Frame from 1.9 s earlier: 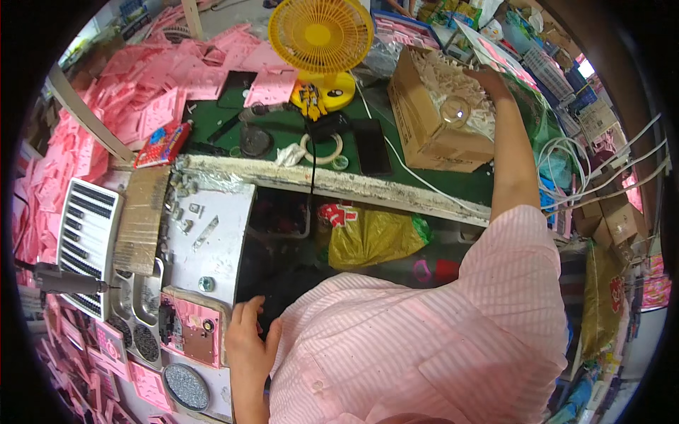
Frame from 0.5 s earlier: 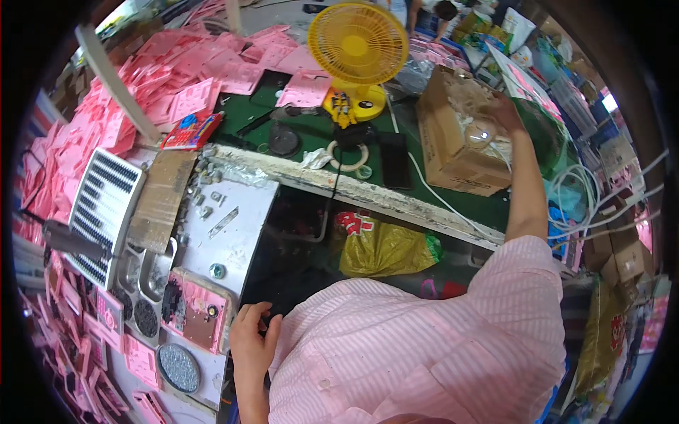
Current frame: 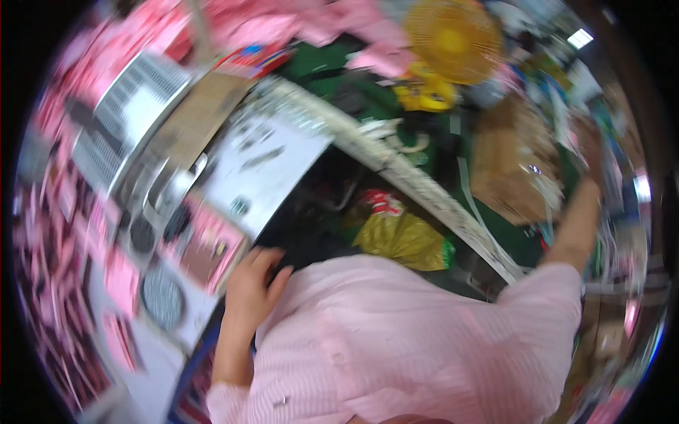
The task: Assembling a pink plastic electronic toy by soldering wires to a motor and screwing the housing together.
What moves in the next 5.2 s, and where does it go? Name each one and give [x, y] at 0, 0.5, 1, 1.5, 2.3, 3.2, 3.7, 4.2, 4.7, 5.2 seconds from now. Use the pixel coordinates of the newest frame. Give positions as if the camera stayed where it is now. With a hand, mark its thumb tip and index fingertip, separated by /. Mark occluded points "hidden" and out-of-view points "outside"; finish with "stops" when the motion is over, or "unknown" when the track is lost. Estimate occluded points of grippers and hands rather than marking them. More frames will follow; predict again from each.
bunch of white plastic parts: [575, 138] outside [231, 123] [235, 124] [230, 152] stops
flat metal blade: [262, 159] [262, 159] [262, 159] [263, 170] [211, 188] hidden hidden hidden hidden hidden
small metal spring: hidden hidden hidden hidden hidden hidden hidden hidden [162, 197] [205, 256]
white plastic latch piece: hidden hidden hidden hidden hidden hidden hidden hidden [237, 174] [227, 157]
left hand: [289, 270]/[280, 257] [286, 277]/[276, 261] [255, 203]/[251, 199] [244, 175]/[246, 170] [203, 203]/[196, 201] [204, 264]/[192, 253] [218, 287]/[213, 284] [164, 197]/[161, 197] [164, 195]/[161, 191] [200, 262]/[204, 251]
right hand: [581, 125]/[583, 117] outside [235, 135]/[224, 114] [241, 142]/[229, 121] [228, 172]/[218, 168] unknown

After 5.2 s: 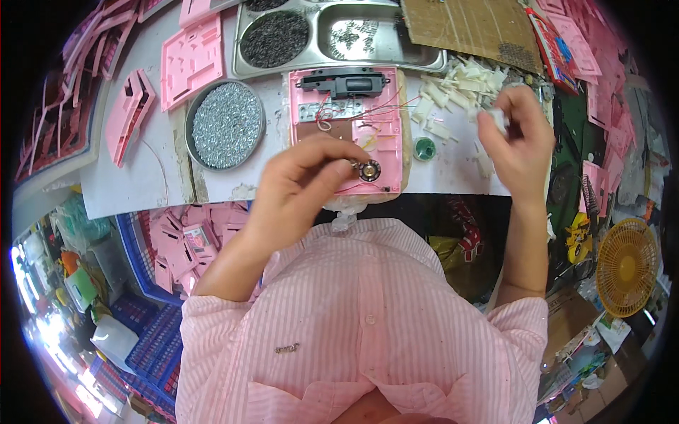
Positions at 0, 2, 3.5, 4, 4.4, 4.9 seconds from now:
small metal spring: [358, 166] [369, 144] hidden [359, 142] stops
white plastic latch piece: [496, 120] [383, 142] hidden [381, 142] stops
small silver motor: hidden hidden [503, 153] [513, 149] [435, 144] [455, 140]
left hand: [344, 166]/[361, 158] [358, 169]/[363, 156] [476, 160]/[495, 149] [496, 53]/[490, 42] [433, 73]/[436, 52] [373, 189]/[377, 171]
right hand: [473, 117]/[483, 105] [391, 153]/[387, 135] [491, 167]/[487, 135] [505, 163]/[512, 132] [440, 160]/[435, 136] [440, 165]/[443, 127]

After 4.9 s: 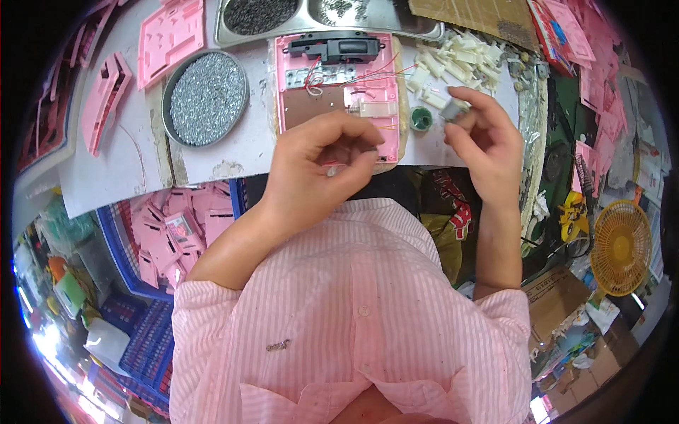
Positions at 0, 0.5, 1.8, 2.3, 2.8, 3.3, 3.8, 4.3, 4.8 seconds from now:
small silver motor: [454, 109] [402, 140] [413, 146] [431, 120] [381, 85] [383, 79] stops
tiny white plastic cam: [333, 170] [390, 156] [393, 146] [378, 114] [366, 88] hidden hidden hidden hidden
left hand: [369, 158]/[374, 138] [377, 162]/[378, 120] [373, 148]/[372, 127] [336, 85]/[332, 75] [313, 91]/[308, 81] [326, 81]/[317, 73] [324, 86]/[313, 79] [364, 103]/[363, 101] [361, 101]/[366, 95]
right hand: [439, 134]/[441, 96] [400, 163]/[393, 118] [412, 158]/[412, 127] [436, 135]/[432, 112] [390, 94]/[389, 76] [390, 91]/[388, 68] [362, 81]/[364, 70] [398, 129]/[401, 115] [593, 205]/[588, 207]

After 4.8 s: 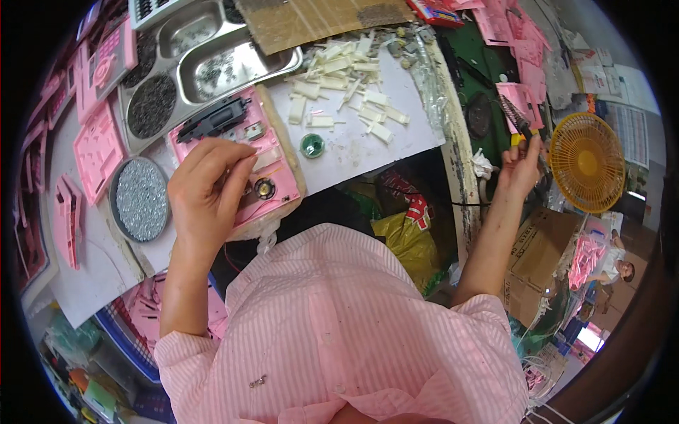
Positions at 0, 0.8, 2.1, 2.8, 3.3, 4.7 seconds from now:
black soldering iron: [477, 75] [376, 157] [357, 169] [377, 155] [361, 156] [349, 163]
left hand: [243, 161]/[244, 155] [254, 140]/[251, 131] [259, 139]/[252, 136] [255, 141]/[253, 132] [254, 135]/[252, 125] [255, 136]/[250, 132]
right hand: [536, 136]/[532, 140] [352, 162]/[358, 145] [334, 177]/[341, 162] [353, 164]/[364, 144] [333, 162]/[339, 142] [324, 173]/[328, 160]

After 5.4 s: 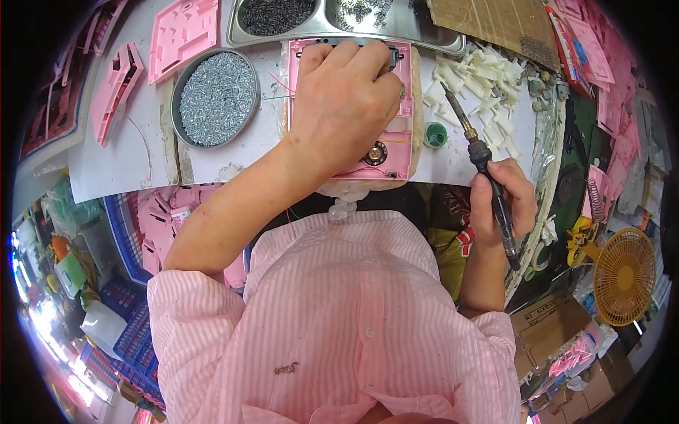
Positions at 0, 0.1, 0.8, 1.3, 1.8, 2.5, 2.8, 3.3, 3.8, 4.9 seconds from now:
black soldering iron: [486, 172] [486, 172] [501, 170] [454, 91] [474, 63] [395, 46] [463, 75] [456, 129] [451, 124] [446, 119]
thin red wire: [279, 82] [279, 82] hidden hidden [369, 66] [341, 55] [361, 68] [357, 71] [355, 71] [348, 73]
left hand: [387, 92]/[386, 87] [387, 92]/[386, 87] [302, 101]/[303, 81] [362, 87]/[356, 84] [351, 76]/[345, 74] [331, 73]/[328, 67] [352, 82]/[342, 76] [348, 79]/[340, 76] [347, 78]/[340, 75] [353, 78]/[338, 74]
right hand: [473, 173]/[494, 164] [473, 172]/[495, 163] [489, 173]/[507, 163] [428, 111]/[449, 67] [439, 85]/[462, 52] [373, 67]/[360, 17] [435, 83]/[450, 52] [441, 130]/[454, 108] [436, 125]/[447, 104] [432, 122]/[442, 102]

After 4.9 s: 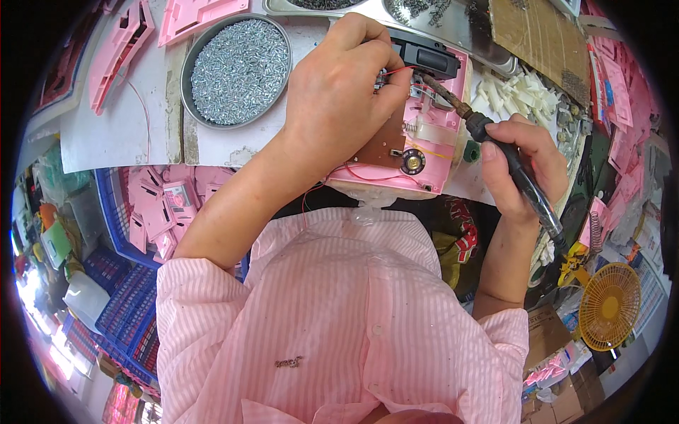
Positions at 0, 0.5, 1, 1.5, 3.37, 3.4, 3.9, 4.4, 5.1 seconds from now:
black soldering iron: [496, 145] [496, 144] [518, 168] [526, 171] [521, 182] [526, 196] [492, 225] [500, 227] [519, 230]
thin red wire: [401, 70] [399, 69] [396, 68] [394, 67] [381, 66] stops
left hand: [405, 77]/[390, 70] [407, 74]/[391, 70] [405, 73]/[393, 66] [399, 72]/[392, 63] [415, 146]/[419, 137] [413, 149]/[418, 140] [411, 146]/[414, 138] [412, 147]/[414, 140] [408, 154]/[423, 146]
right hand: [482, 144]/[497, 128] [481, 142]/[494, 124] [505, 167]/[522, 149] [513, 170]/[530, 152] [496, 187]/[522, 168] [510, 197]/[533, 182] [480, 223]/[491, 208] [490, 224]/[501, 209] [513, 228]/[524, 213]

